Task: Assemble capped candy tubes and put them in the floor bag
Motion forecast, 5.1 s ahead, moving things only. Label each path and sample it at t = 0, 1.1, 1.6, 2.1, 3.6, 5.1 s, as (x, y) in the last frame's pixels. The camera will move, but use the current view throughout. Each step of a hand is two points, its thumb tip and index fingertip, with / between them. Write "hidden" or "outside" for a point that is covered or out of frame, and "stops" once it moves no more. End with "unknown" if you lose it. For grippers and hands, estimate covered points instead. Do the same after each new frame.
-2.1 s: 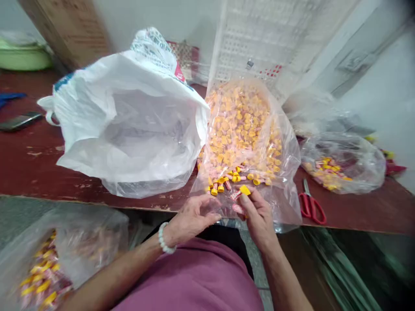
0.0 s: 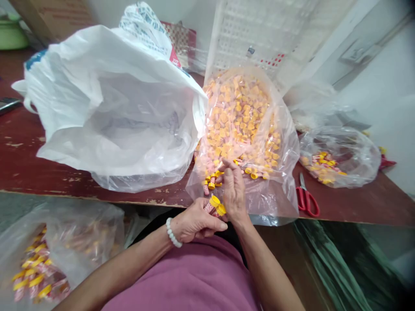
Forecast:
bunch of clear candy tubes: (214, 207) (193, 211) outside hidden hidden hidden
left hand: (227, 227)/(219, 220) (209, 209)/(211, 218) (22, 258)/(19, 255) (8, 255)/outside (158, 118)/(156, 115) (177, 219)/(181, 207)
right hand: (225, 171)/(221, 162) (186, 229)/(192, 201) unknown

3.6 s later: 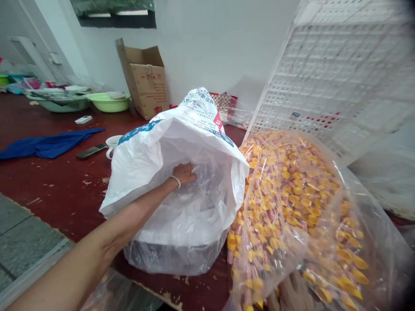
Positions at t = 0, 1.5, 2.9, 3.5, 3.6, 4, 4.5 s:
pink candy with yellow cap: hidden hidden (339, 305) outside outside outside hidden
left hand: (196, 172)/(195, 169) outside outside outside outside outside outside
right hand: (268, 279)/(266, 269) (301, 306)/(287, 284) (328, 302)/(323, 287) outside outside outside outside

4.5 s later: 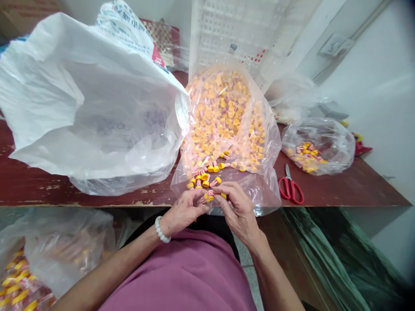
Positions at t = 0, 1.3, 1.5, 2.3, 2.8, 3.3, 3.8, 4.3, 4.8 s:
bunch of clear candy tubes: (204, 200) (185, 195) (145, 188) (119, 131) (120, 168) (148, 190) (158, 204) outside outside
pink candy with yellow cap: (219, 195) (191, 194) (153, 185) (139, 173) (130, 165) (154, 187) (159, 194) hidden hidden
pink candy with yellow cap: hidden hidden (218, 184) (218, 183) (182, 176) (161, 191) (170, 197) outside hidden
left hand: (213, 206)/(214, 201) (202, 209)/(199, 204) (165, 191)/(159, 189) (122, 138)/(118, 134) (134, 176)/(134, 165) (162, 202)/(161, 197) (167, 205)/(174, 197) outside (11, 264)/outside
right hand: (220, 197)/(215, 190) (217, 186)/(214, 179) (217, 186)/(216, 181) (216, 186)/(217, 179) (189, 183)/(187, 169) (162, 212)/(170, 181) (158, 219)/(168, 198) unknown

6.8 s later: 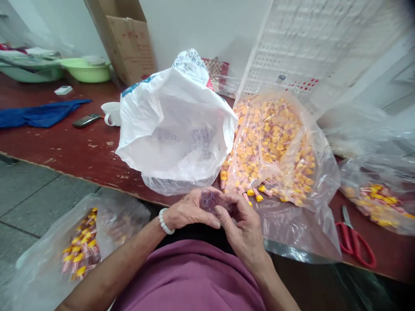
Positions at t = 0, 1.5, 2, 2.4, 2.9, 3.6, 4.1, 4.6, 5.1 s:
bunch of clear candy tubes: (213, 201) (217, 209) (220, 212) (223, 217) (211, 212) (218, 220) (206, 213) (215, 218) (223, 228)
pink candy with yellow cap: hidden (247, 215) (230, 215) (226, 222) (216, 217) (221, 226) (209, 216) (219, 224) (224, 234)
pink candy with yellow cap: hidden hidden hidden hidden hidden (232, 216) (217, 211) (225, 216) (230, 227)
pink candy with yellow cap: hidden hidden hidden hidden hidden hidden hidden (257, 205) (245, 217)
left hand: (221, 227)/(224, 201) (225, 221)/(231, 203) (229, 223)/(234, 206) (227, 228)/(234, 214) (223, 227)/(227, 212) (223, 233)/(231, 220) (217, 227)/(219, 215) (218, 228)/(225, 218) (219, 236)/(229, 233)
right hand: (219, 208)/(219, 200) (249, 219)/(242, 211) (246, 210)/(247, 192) (256, 190)/(256, 177) (261, 187)/(257, 185) (255, 208)/(250, 202) (248, 201)/(246, 196) (257, 208)/(255, 200) (245, 226)/(240, 210)

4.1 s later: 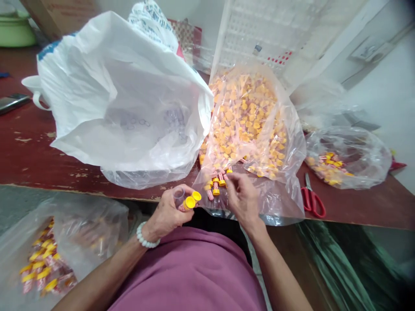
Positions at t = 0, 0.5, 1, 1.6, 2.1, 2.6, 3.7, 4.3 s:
bunch of clear candy tubes: (184, 200) (194, 204) (202, 213) (210, 233) (200, 213) (193, 214) (25, 254) hidden
pink candy with yellow cap: (188, 203) (199, 209) (204, 218) hidden hidden hidden hidden hidden
pink candy with yellow cap: (196, 197) (205, 200) (210, 211) hidden hidden hidden hidden hidden
pink candy with yellow cap: hidden (236, 185) (222, 200) hidden hidden hidden hidden hidden
left hand: (196, 213)/(198, 201) (198, 213)/(204, 203) (199, 221)/(209, 216) (208, 237)/(217, 233) (202, 238)/(209, 223) (199, 227)/(205, 216) (36, 242)/(38, 243) (98, 157)/(113, 148)
right hand: (227, 182)/(225, 177) (236, 187)/(234, 180) (223, 208)/(216, 194) (204, 185)/(205, 169) (187, 254)/(195, 197) (189, 250)/(206, 186) (230, 180)/(234, 168) (219, 184)/(221, 175)

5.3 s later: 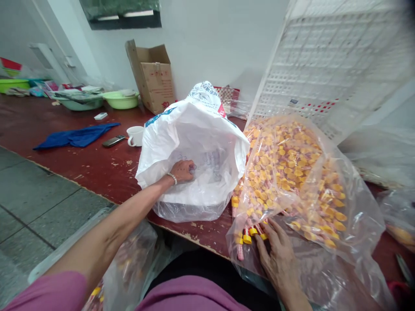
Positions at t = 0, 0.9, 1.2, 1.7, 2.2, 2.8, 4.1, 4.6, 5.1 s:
bunch of clear candy tubes: (191, 169) (180, 175) (191, 182) (204, 194) (204, 193) (191, 195) (197, 193) (201, 200) (207, 194)
pink candy with yellow cap: hidden hidden (279, 233) (202, 191) (197, 185) (192, 179) (189, 183) (193, 193) (189, 188)
left hand: (191, 175)/(194, 170) (191, 182)/(188, 174) (198, 189)/(198, 183) (205, 200)/(209, 196) (207, 199)/(208, 195) (202, 198)/(203, 192) (204, 183)/(204, 184) (208, 199)/(212, 198) (205, 185)/(207, 186)
right hand: (257, 234)/(260, 223) (259, 234)/(262, 227) (276, 238)/(282, 227) (208, 194)/(199, 186) (200, 172)/(202, 165) (192, 209)/(189, 184) (202, 201)/(206, 181) (212, 192)/(215, 178) (203, 205)/(199, 195)

